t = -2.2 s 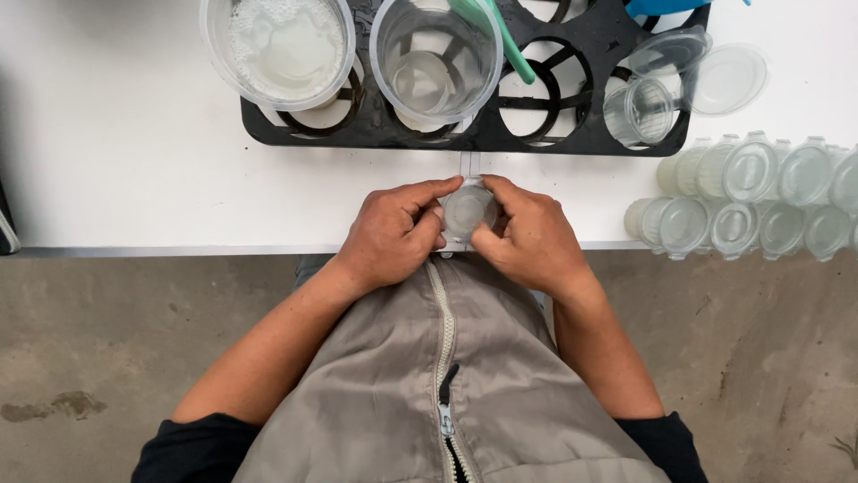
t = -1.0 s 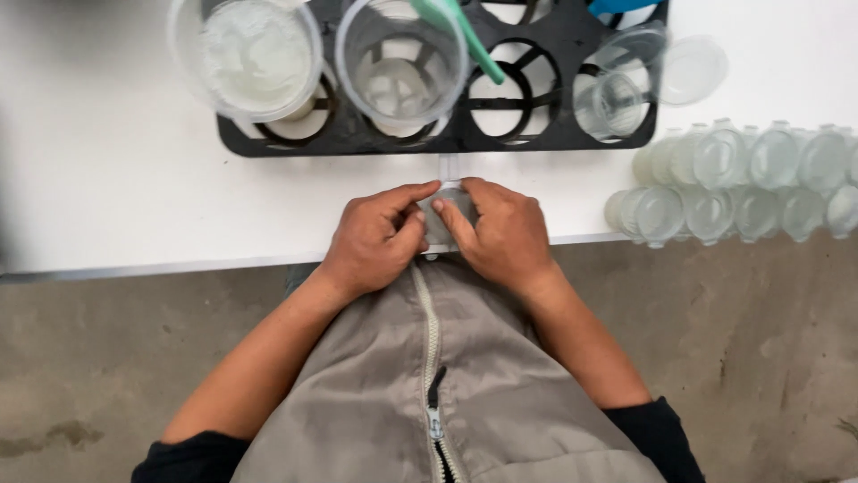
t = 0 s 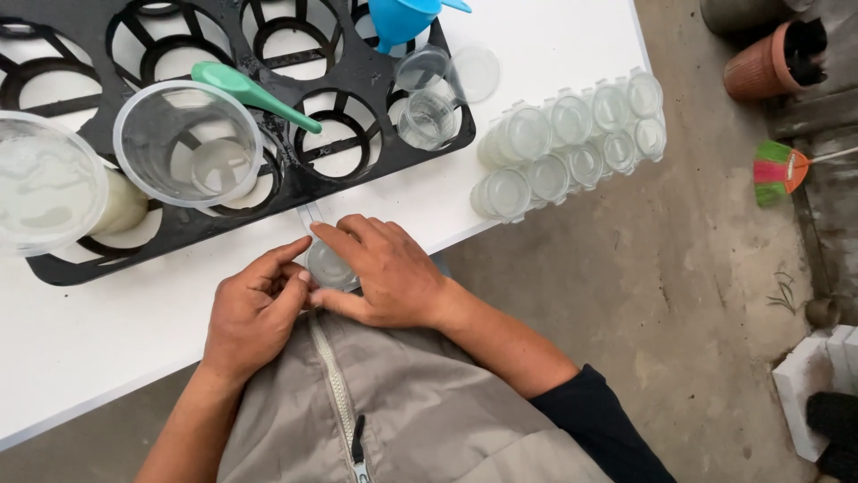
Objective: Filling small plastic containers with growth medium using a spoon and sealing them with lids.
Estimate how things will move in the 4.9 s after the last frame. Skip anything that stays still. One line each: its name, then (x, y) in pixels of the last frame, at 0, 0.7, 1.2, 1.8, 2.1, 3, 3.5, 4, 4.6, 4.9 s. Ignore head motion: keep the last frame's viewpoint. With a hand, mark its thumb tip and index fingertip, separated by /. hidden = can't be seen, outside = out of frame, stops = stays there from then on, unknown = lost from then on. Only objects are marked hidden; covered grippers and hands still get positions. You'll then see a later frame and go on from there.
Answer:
filled clear lidded container: (331, 263) (434, 265) (689, 137) (665, 130) stops
small clear hinged-lid container: (428, 119) (428, 119) (428, 119) (428, 119) (428, 119) (456, 104) (317, 290) (316, 293) (328, 299) (332, 307)
small clear hinged-lid container: (429, 117) (429, 117) (429, 117) (429, 117) (429, 117) (457, 101) (325, 287) (325, 289) (336, 295) (340, 304)
left hand: (299, 278)/(308, 241) (295, 276)/(300, 239) (304, 269)/(307, 238) (302, 270)/(305, 239) (304, 272)/(307, 240) (301, 282)/(303, 244) (339, 324)/(319, 245) (336, 333)/(320, 266) (346, 338)/(333, 267) (347, 347)/(337, 270)
right hand: (315, 296)/(313, 227) (460, 254)/(456, 235) (704, 156)/(712, 152) (698, 133)/(690, 147) (688, 90)/(690, 88) (456, 122)/(466, 129) (347, 322)/(347, 318) (352, 326)/(349, 321) (356, 336)/(363, 303) (355, 291)/(355, 269)

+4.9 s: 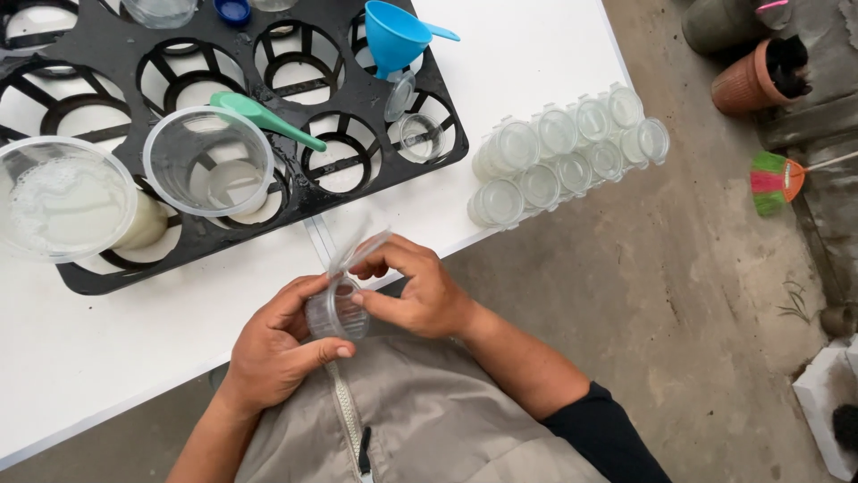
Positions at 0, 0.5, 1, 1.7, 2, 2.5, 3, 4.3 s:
small clear hinged-lid container: (334, 311) (335, 314) (331, 315) (290, 302) (271, 307) (266, 310) (263, 312) (67, 306)
small clear hinged-lid container: (342, 310) (346, 314) (355, 313) (351, 144) (323, 172) stops
green plastic spoon: (267, 119) (267, 119) (267, 119) (267, 119) (267, 119) (267, 123) (272, 100) (96, 171)
left hand: (349, 349)/(338, 277) (354, 352)/(336, 286) (350, 354)/(331, 285) (297, 339)/(283, 268) (282, 344)/(259, 279) (277, 350)/(257, 281) (275, 354)/(255, 283) (150, 306)/(21, 289)
right hand: (355, 294)/(354, 273) (348, 289)/(354, 284) (360, 290)/(367, 284) (375, 134)/(375, 128) (375, 133)/(384, 134) (313, 166)/(320, 145) (318, 138)/(327, 136) (91, 107)/(92, 123)

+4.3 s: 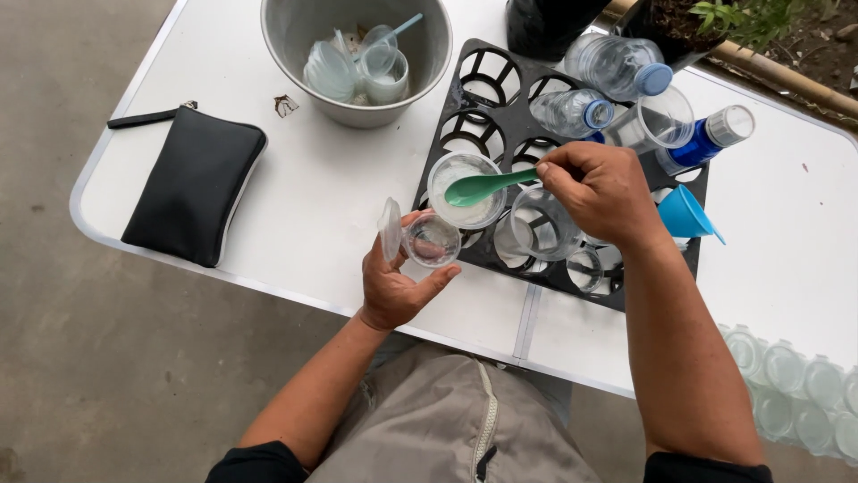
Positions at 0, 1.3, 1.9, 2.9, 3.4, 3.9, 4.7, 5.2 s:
green plastic spoon: (491, 184) (500, 192) (493, 208) (500, 203) (489, 190) (484, 195) (492, 212) (483, 229)
left hand: (460, 273)/(417, 217) (459, 279)/(414, 221) (461, 273)/(421, 219) (463, 269)/(425, 222) (467, 268)/(430, 223) stops
right hand: (544, 162)/(536, 168) (555, 168)/(547, 183) (550, 180)/(541, 193) (566, 193)/(557, 200) (542, 171)/(533, 176) (537, 177)/(527, 184) (551, 191)/(542, 199) (532, 226)/(531, 223)

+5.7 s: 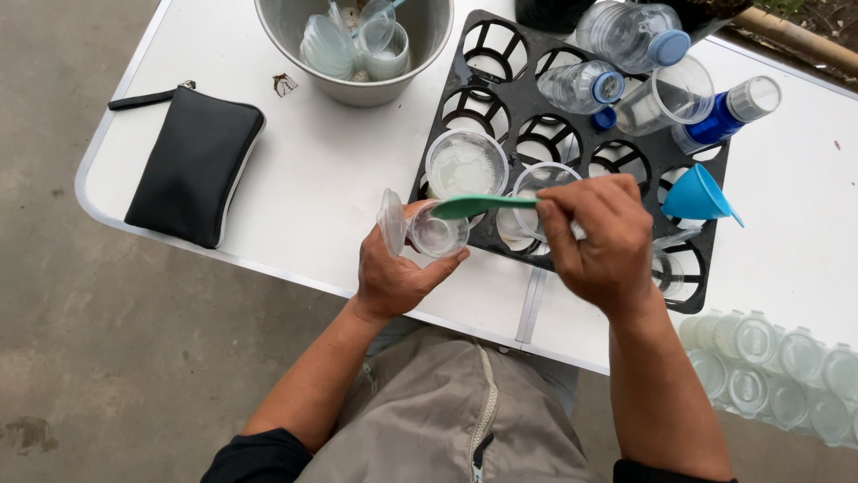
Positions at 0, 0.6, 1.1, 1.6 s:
green plastic spoon: (483, 204) (487, 177) (496, 176) (481, 213)
right hand: (541, 198)/(537, 199) (542, 160)/(532, 169) (559, 160)/(546, 168) (538, 202)/(535, 208)

